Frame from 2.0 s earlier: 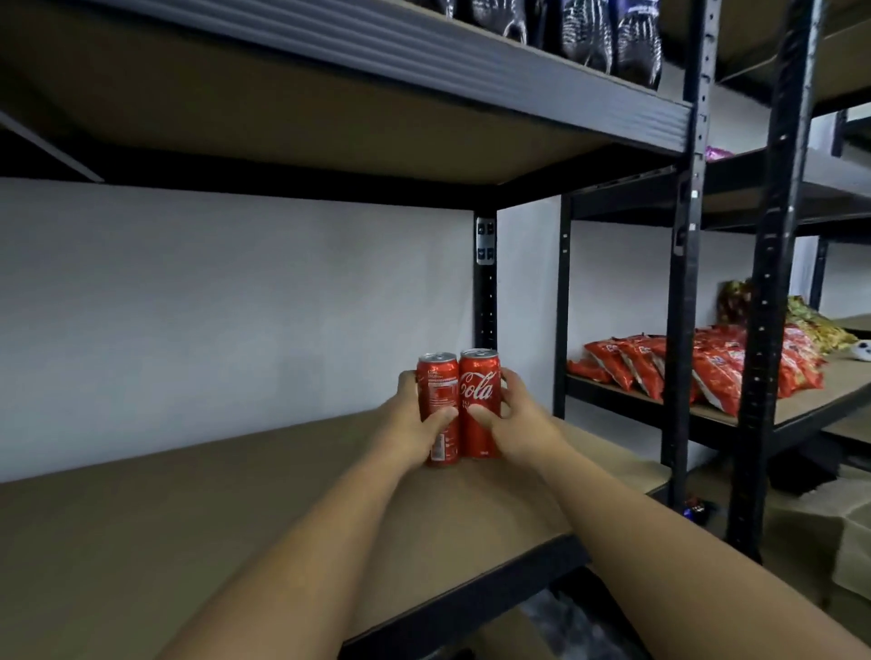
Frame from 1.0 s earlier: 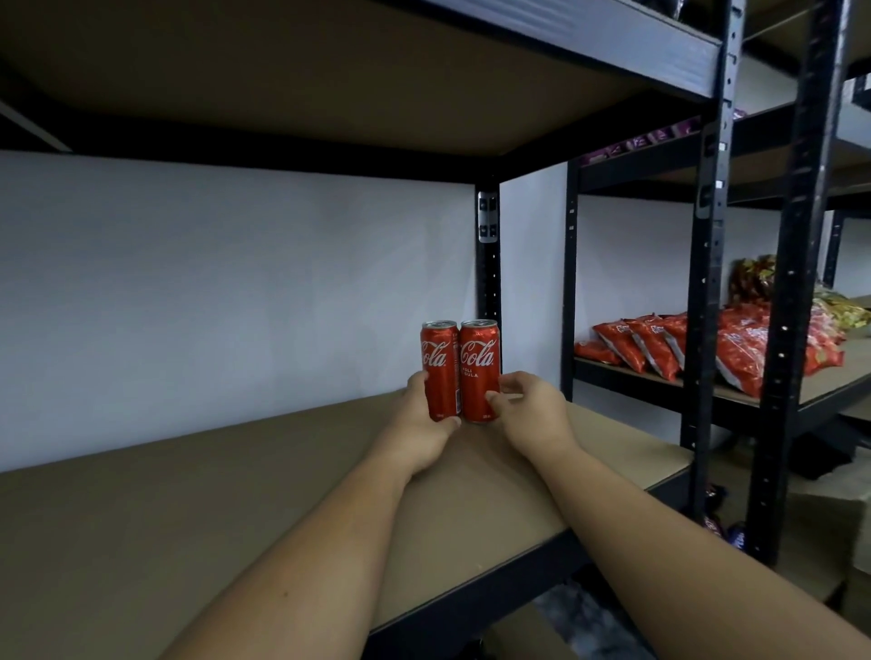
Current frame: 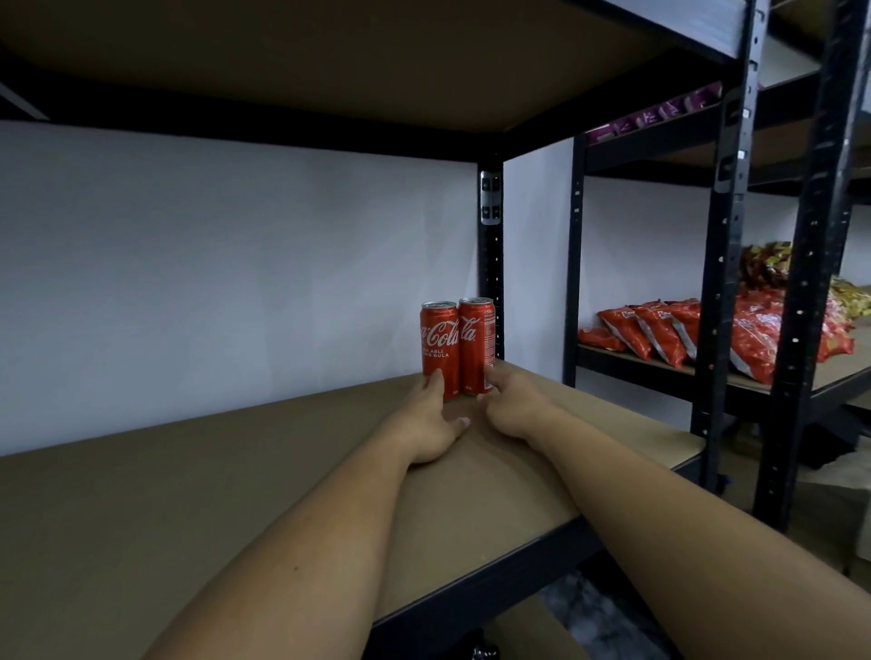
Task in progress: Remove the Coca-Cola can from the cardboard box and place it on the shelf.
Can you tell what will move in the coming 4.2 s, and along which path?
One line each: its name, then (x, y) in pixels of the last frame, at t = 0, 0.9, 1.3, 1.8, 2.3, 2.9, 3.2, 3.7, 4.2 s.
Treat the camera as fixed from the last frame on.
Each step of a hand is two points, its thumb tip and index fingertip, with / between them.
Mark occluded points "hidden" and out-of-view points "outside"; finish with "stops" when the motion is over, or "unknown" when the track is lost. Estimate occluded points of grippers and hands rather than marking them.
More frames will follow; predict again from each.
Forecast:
red Coca-Cola can: (440, 348) (435, 325) stops
red Coca-Cola can: hidden hidden hidden hidden hidden outside outside hidden (717, 593)
left hand: (470, 416)/(439, 363) (455, 411)/(433, 382) (471, 503)/(443, 466) outside outside outside outside unknown
right hand: (480, 396)/(480, 368) (478, 404)/(480, 384) (503, 489)/(506, 475) outside outside outside outside unknown

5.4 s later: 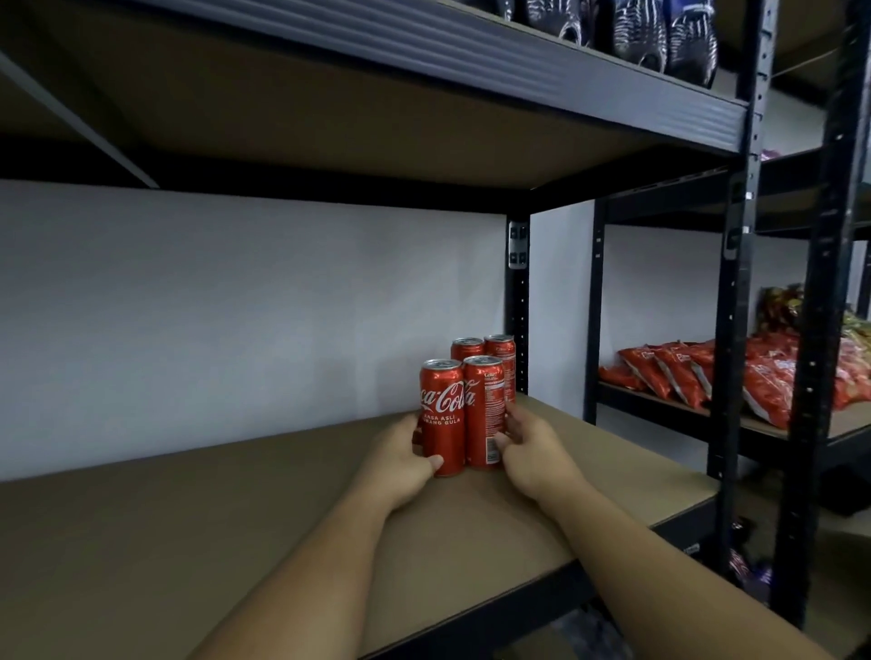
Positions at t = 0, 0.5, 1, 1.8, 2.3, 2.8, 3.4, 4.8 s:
red Coca-Cola can: (485, 411) (481, 407) (477, 406) (477, 393) stops
left hand: (444, 458)/(435, 416) (445, 444)/(429, 423) (441, 437)/(423, 425) (458, 511)/(434, 470) outside outside outside unknown
right hand: (498, 438)/(501, 400) (494, 430)/(503, 418) (492, 425)/(499, 410) (491, 504)/(498, 477) outside outside outside outside

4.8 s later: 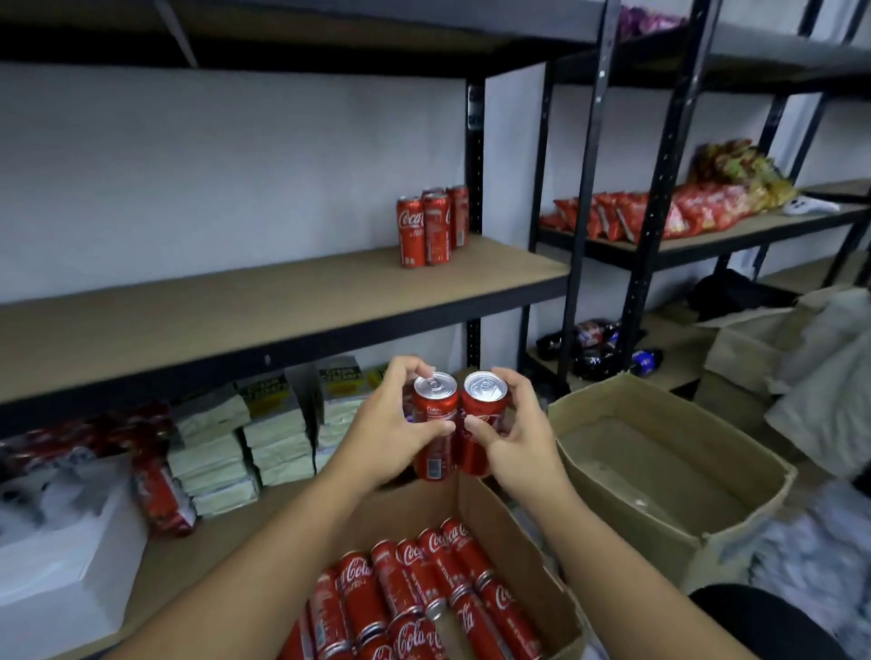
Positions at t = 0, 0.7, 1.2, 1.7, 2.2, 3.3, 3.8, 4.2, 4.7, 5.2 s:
red Coca-Cola can: (434, 426) (438, 242) (464, 241) (470, 240) stops
red Coca-Cola can: (480, 423) (472, 247) (492, 236) (498, 235) stops
red Coca-Cola can: (390, 557) (390, 557) (390, 557) (390, 557) (390, 557) (390, 557) (390, 557) (390, 557) (361, 559) (365, 556)
left hand: (450, 426)/(431, 379) (452, 225)/(431, 192) (474, 245)/(461, 222) (472, 260)/(465, 242) (473, 260)/(467, 244) (434, 393)/(426, 353) (392, 560)/(387, 518) (385, 576)/(375, 551) (403, 581)/(378, 539) (405, 592)/(383, 549)
right hand: (470, 424)/(487, 374) (464, 227)/(475, 202) (484, 239)/(496, 215) (502, 237)/(510, 226) (504, 249)/(515, 230) (457, 379)/(463, 347) (429, 560)/(435, 519) (401, 640)/(411, 593) (391, 644)/(399, 608) (405, 647)/(412, 610)

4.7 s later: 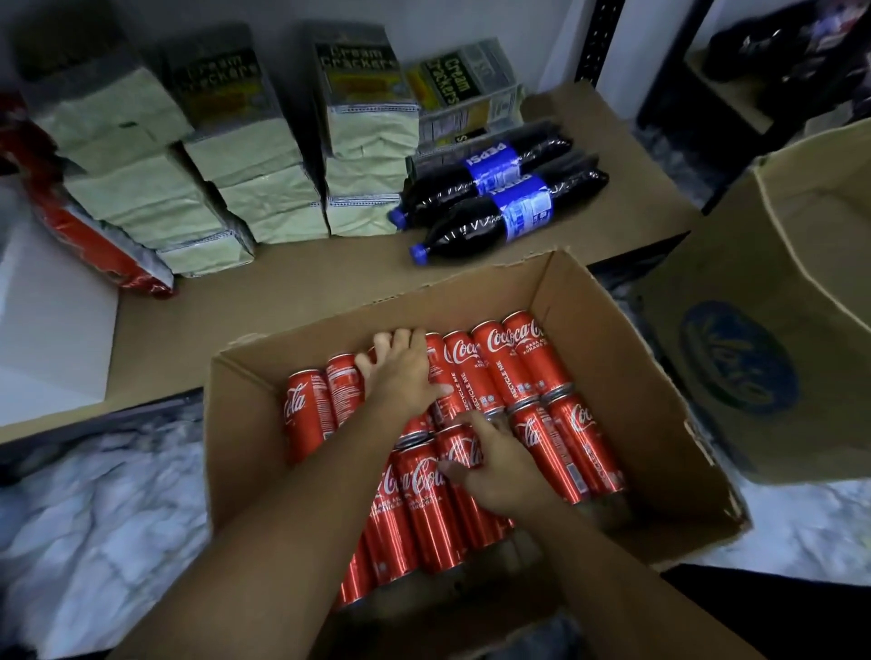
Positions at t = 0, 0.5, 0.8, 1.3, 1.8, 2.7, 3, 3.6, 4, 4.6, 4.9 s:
red Coca-Cola can: (399, 382) (402, 383) (438, 390) (454, 265) hidden outside outside outside outside stops
red Coca-Cola can: (471, 484) (484, 498) (494, 490) (608, 310) hidden outside outside outside outside outside outside
left hand: (454, 386)/(422, 329) (457, 402)/(429, 348) (450, 391)/(415, 355) (485, 277)/(415, 120) unknown
right hand: (437, 464)/(449, 423) (457, 473)/(467, 431) (474, 480)/(494, 423) (533, 298)/(608, 160) unknown

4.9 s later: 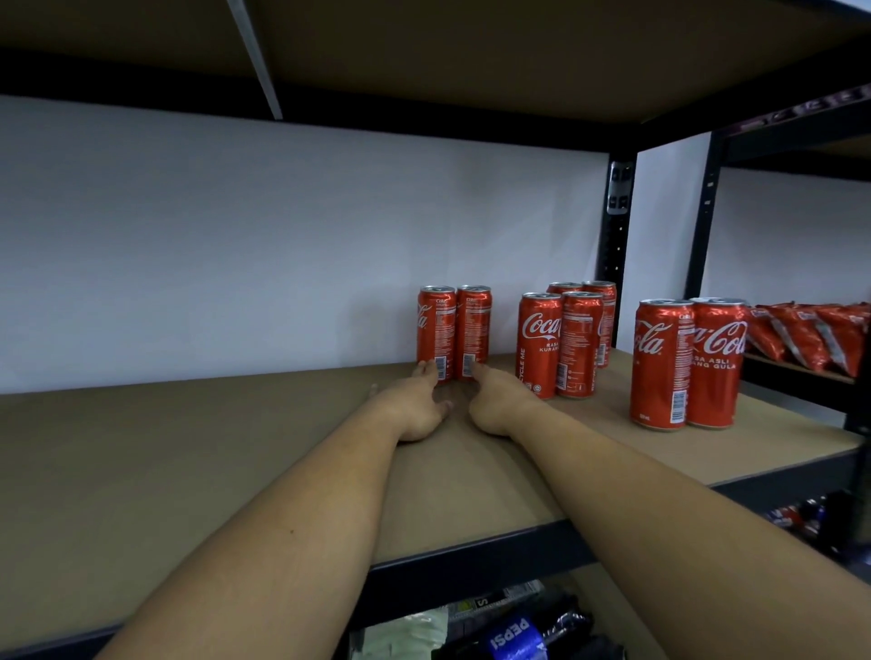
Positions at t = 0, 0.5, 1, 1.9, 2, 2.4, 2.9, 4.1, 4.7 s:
red Coca-Cola can: (435, 333) (444, 297) stops
red Coca-Cola can: outside outside outside outside outside outside outside (518, 441) (417, 374)
red Coca-Cola can: outside outside outside outside outside outside outside (603, 435) (468, 370)
left hand: (452, 400)/(433, 356) (456, 440)/(437, 417) outside outside outside outside outside (570, 398)/(522, 275) (435, 384)/(408, 320)
right hand: (477, 399)/(474, 364) (491, 443)/(495, 441) outside outside outside outside outside (612, 358)/(634, 287) (458, 377)/(466, 357)

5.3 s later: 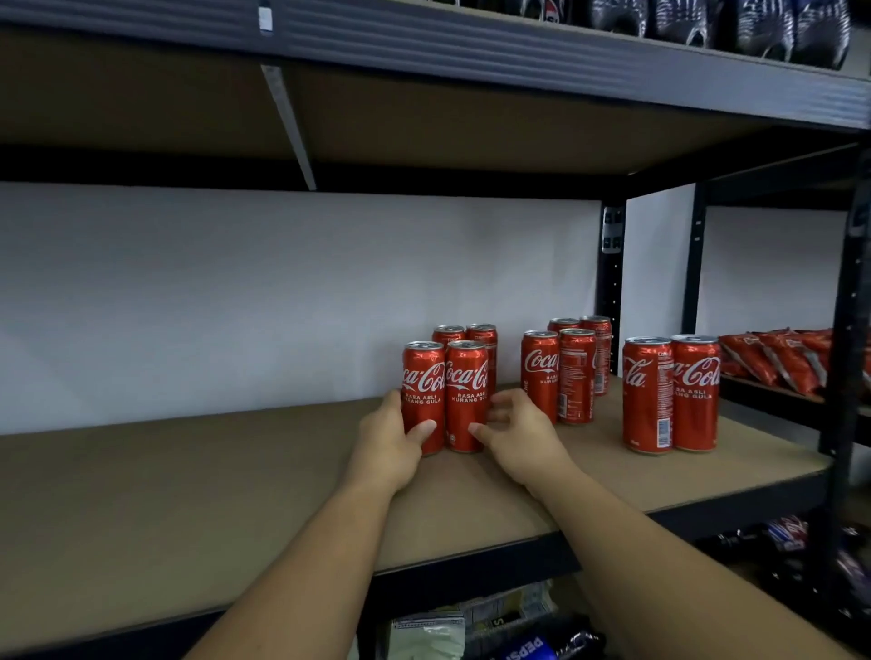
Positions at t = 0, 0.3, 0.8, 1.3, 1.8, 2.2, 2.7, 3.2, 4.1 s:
red Coca-Cola can: (467, 396) (464, 393) (460, 390) (459, 378) stops
left hand: (432, 420)/(415, 395) (422, 425)/(408, 397) (422, 438)/(413, 414) (444, 516)/(415, 484) outside outside outside outside outside
right hand: (473, 426)/(491, 401) (470, 423)/(481, 406) (471, 430)/(483, 404) (470, 505)/(480, 495) outside outside outside outside outside

